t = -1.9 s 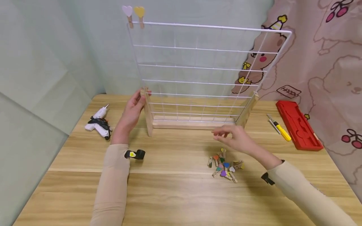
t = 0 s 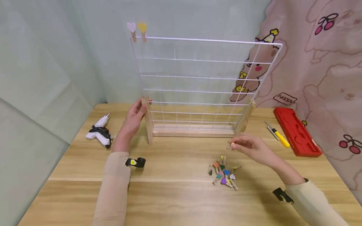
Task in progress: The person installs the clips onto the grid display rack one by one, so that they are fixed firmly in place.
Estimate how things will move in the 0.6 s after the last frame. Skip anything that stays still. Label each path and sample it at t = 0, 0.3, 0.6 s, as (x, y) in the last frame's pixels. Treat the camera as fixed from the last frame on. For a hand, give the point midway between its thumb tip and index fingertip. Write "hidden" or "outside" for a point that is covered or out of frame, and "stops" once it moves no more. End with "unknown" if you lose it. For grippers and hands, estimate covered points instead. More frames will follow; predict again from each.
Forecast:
yellow heart clip: (231, 146) (203, 114) (183, 76)
right hand: (225, 146) (198, 113) (177, 72)

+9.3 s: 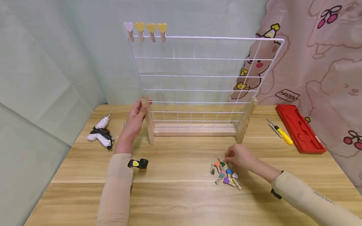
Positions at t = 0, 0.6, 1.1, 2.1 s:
lime-yellow heart clip: (226, 159) (225, 157) (223, 154) (188, 19)
right hand: (219, 160) (219, 157) (217, 155) (185, 14)

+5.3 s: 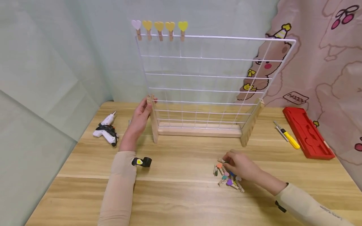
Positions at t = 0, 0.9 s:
dark green heart clip: (223, 162) (221, 90)
right hand: (218, 164) (217, 91)

